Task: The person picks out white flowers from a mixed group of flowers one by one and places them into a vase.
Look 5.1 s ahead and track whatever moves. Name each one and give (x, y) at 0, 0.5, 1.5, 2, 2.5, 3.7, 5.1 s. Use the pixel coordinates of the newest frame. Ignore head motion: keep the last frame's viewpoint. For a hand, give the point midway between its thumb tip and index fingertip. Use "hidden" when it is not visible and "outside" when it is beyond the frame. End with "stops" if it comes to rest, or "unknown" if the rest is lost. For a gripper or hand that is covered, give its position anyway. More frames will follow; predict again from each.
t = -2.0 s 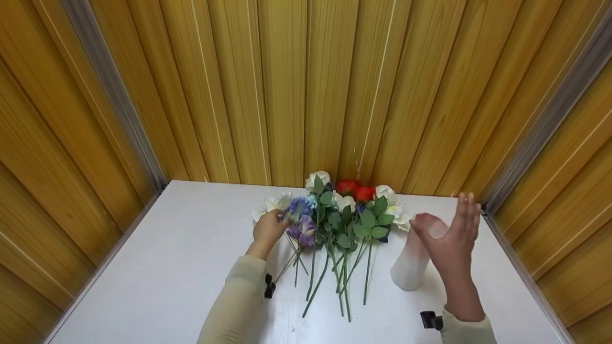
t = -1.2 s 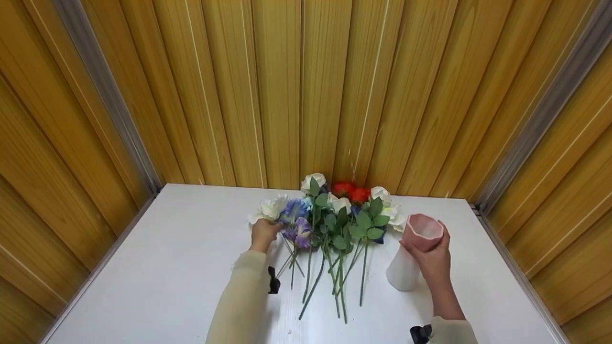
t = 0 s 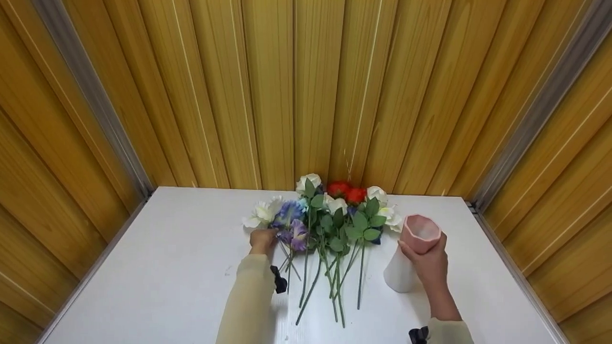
white iris flower: (263, 216) (262, 216) (263, 199) (266, 189) (269, 178) (296, 128) (391, 110)
left hand: (281, 235) (283, 235) (277, 223) (278, 213) (280, 202) (305, 159) (393, 148)

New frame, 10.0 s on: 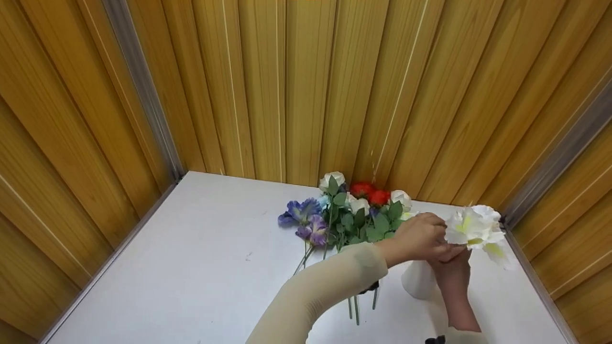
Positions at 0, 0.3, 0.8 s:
white iris flower: (473, 230) (453, 227) (453, 227)
left hand: (451, 245) (425, 216) (372, 194)

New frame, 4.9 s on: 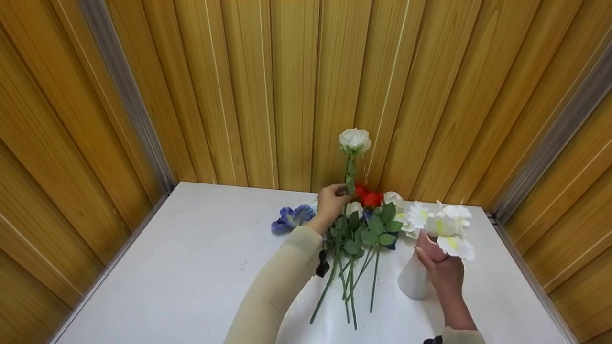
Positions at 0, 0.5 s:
white rose with leaves: (355, 144) (380, 122)
left hand: (354, 194) (371, 181)

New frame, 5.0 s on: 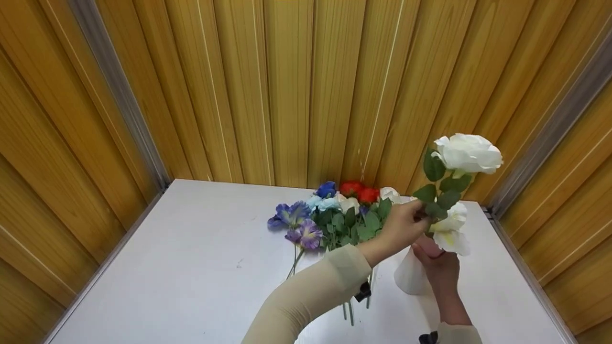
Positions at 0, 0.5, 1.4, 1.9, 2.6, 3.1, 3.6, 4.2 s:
white rose with leaves: (468, 157) (468, 171) (466, 183) (471, 190) (483, 195) stops
left hand: (438, 219) (436, 221) (432, 229) (433, 236) (437, 239) (393, 223) (349, 231) (339, 240)

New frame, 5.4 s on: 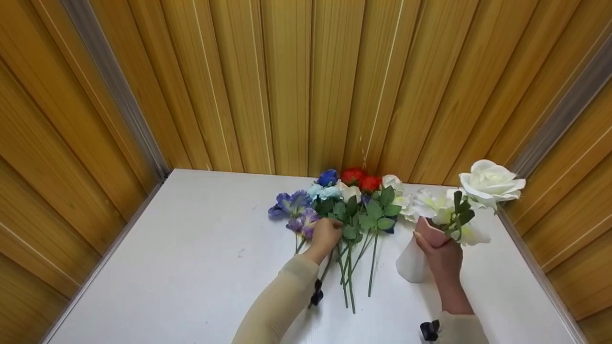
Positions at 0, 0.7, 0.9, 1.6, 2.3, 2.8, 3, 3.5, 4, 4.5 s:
cream white rose with leaves: (349, 192) (349, 192) (349, 192) (349, 192) (348, 192) (347, 193) (348, 193) (350, 190) (357, 174) (370, 154)
left hand: (345, 230) (338, 233) (341, 230) (353, 230) (351, 227) (351, 228) (351, 229) (353, 225) (355, 213) (366, 199)

